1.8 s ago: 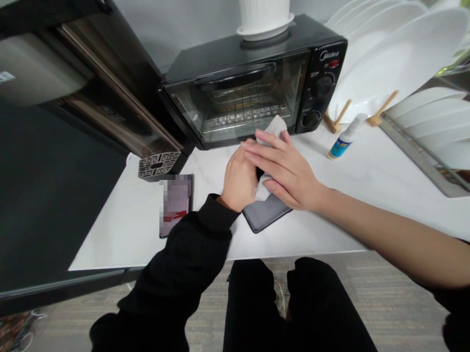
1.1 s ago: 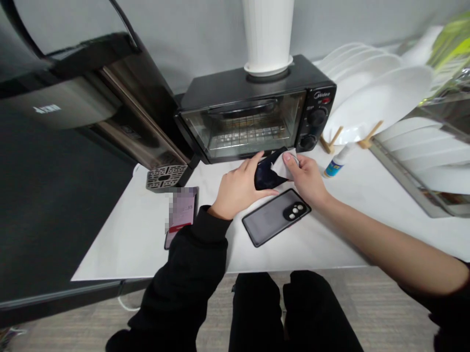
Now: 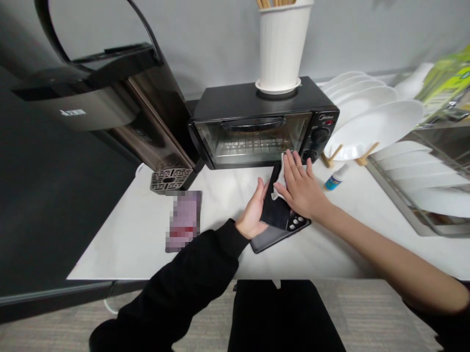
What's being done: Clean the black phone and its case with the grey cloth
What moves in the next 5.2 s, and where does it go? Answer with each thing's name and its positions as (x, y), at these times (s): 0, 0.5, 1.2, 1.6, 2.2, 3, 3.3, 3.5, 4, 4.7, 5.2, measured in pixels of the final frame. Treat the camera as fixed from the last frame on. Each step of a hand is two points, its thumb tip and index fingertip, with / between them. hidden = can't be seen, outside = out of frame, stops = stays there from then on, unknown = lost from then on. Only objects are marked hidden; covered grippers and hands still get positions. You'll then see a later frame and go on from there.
black phone: (278, 198) (271, 191) (270, 190) (269, 189) (270, 192) (276, 195) (281, 195) (281, 206) (283, 198) (281, 206) (282, 200)
grey cloth: (283, 177) (270, 182) (268, 187) (267, 200) (266, 200) (269, 208) (271, 210) (285, 187) (273, 214) (286, 201) (271, 217)
left hand: (262, 176)/(281, 172) (252, 176)/(270, 171) (251, 175)/(270, 172) (248, 175)/(276, 172) (251, 176)/(275, 174) (257, 177)/(284, 182) (260, 178)/(283, 180) (260, 178)/(283, 179) (263, 179)/(288, 183) (263, 180)/(286, 180) (264, 181)/(283, 182)
right hand: (272, 190)/(281, 159) (262, 193)/(272, 164) (259, 196)/(267, 169) (255, 213)/(259, 183) (261, 209)/(259, 182) (265, 219)/(259, 190) (271, 216)/(264, 186) (272, 208)/(273, 176) (272, 222)/(268, 189) (274, 215)/(276, 183) (264, 228)/(264, 190)

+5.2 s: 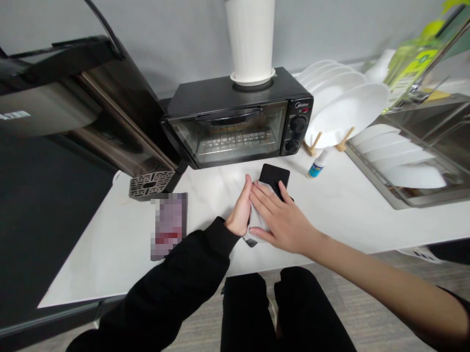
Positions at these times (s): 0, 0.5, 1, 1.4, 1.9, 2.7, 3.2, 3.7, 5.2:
black phone: (269, 193) (266, 196) (269, 201) (269, 198) (267, 196) (267, 190) (268, 191) (267, 193) (267, 207)
grey cloth: (259, 210) (264, 200) (270, 189) (265, 198) (269, 187) (260, 203) (260, 210) (262, 204) (324, 219)
dark translucent phone case: (264, 224) (264, 224) (264, 224) (264, 224) (264, 224) (264, 224) (264, 224) (264, 224) (274, 210)
left hand: (249, 175)/(269, 175) (247, 173)/(269, 172) (249, 174)/(272, 173) (248, 174)/(272, 175) (248, 174)/(270, 172) (250, 173)/(273, 175) (249, 171)/(275, 174) (248, 172)/(272, 172) (266, 226)/(260, 193)
right hand: (253, 222)/(250, 184) (254, 212)/(257, 175) (254, 213)/(260, 173) (253, 217)/(256, 177) (257, 211)/(256, 176) (259, 212)/(253, 181) (256, 225)/(253, 183) (258, 213)/(254, 180) (281, 221)/(265, 191)

